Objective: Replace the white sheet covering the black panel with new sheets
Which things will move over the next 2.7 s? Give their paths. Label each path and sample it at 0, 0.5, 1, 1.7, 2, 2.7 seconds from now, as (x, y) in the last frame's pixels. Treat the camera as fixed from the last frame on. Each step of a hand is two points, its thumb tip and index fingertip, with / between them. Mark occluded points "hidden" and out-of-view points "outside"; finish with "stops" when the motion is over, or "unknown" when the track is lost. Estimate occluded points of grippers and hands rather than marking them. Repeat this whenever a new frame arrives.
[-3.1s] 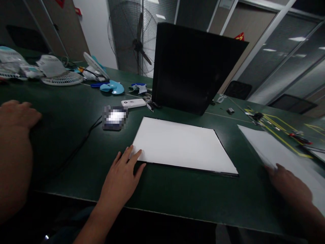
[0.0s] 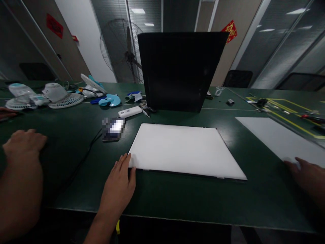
matte translucent white sheet: hidden hidden (243, 122) (179, 148) (177, 149) (176, 149)
left hand: (133, 167)/(130, 155) (131, 168)/(131, 157) (132, 168)/(131, 156) (137, 168)/(122, 150) (138, 170)/(134, 159) (140, 170)/(136, 160)

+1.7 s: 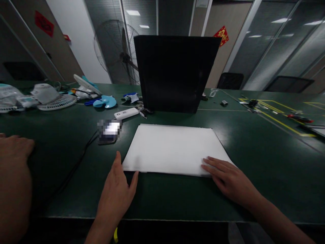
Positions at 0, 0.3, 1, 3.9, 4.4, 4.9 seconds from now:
matte translucent white sheet: (178, 149) (176, 149) (175, 149) (293, 151) (279, 142) (265, 133)
left hand: (135, 170)/(119, 153) (136, 173)/(132, 162) (137, 173)/(134, 162) unknown
right hand: (215, 175)/(201, 166) (218, 182)/(207, 167) (229, 175)/(219, 165) (267, 160)/(258, 152) unknown

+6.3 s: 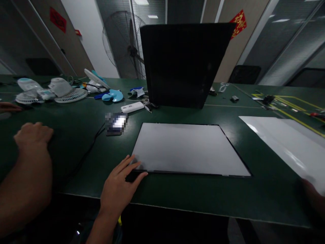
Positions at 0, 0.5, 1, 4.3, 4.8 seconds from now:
matte translucent white sheet: hidden hidden hidden (290, 138) (274, 139)
matte translucent white sheet: (287, 142) (265, 140) (251, 139) (188, 149) (188, 149)
left hand: (145, 172)/(140, 163) (141, 169)/(140, 164) stops

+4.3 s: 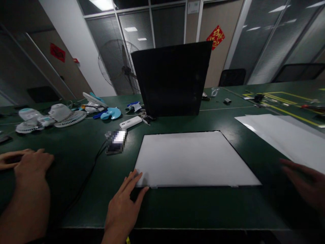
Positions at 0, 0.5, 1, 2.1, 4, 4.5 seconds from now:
glossy white sheet: hidden hidden hidden (292, 142) (240, 126) (200, 155)
matte translucent white sheet: (284, 137) (271, 139) (263, 140) (190, 161) (192, 158) (192, 158)
left hand: (143, 187)/(141, 174) (143, 187)/(142, 176) (144, 188)/(142, 177) (143, 189)/(136, 171) (144, 189)/(143, 178) (144, 187)/(134, 171)

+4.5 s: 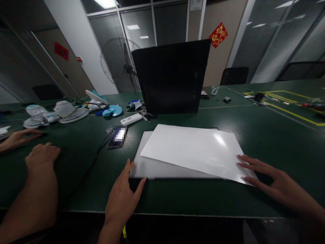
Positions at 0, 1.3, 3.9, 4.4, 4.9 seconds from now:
black flat panel: hidden hidden (251, 165) (181, 153) (178, 152)
glossy white sheet: (196, 150) (187, 153) (297, 143) (281, 130) (218, 124)
left hand: (142, 177)/(133, 163) (141, 178)/(140, 170) (219, 142)/(217, 142) (176, 167)/(170, 164) (138, 173)/(131, 160)
right hand: (247, 180)/(238, 164) (248, 169)/(241, 158) (273, 152)/(266, 146) (291, 149)/(299, 146) (256, 151)/(250, 138)

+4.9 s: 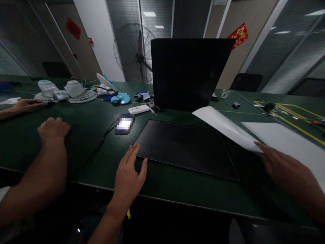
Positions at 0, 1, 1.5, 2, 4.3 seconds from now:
glossy white sheet: (226, 127) (189, 148) (189, 148) (189, 148) hidden
matte translucent white sheet: (289, 146) (289, 146) hidden hidden (169, 147)
matte translucent white sheet: hidden hidden hidden (294, 149) (220, 143)
left hand: (146, 160)/(140, 147) (145, 163)/(139, 156) stops
right hand: (260, 158)/(257, 146) (244, 156)/(241, 141) unknown

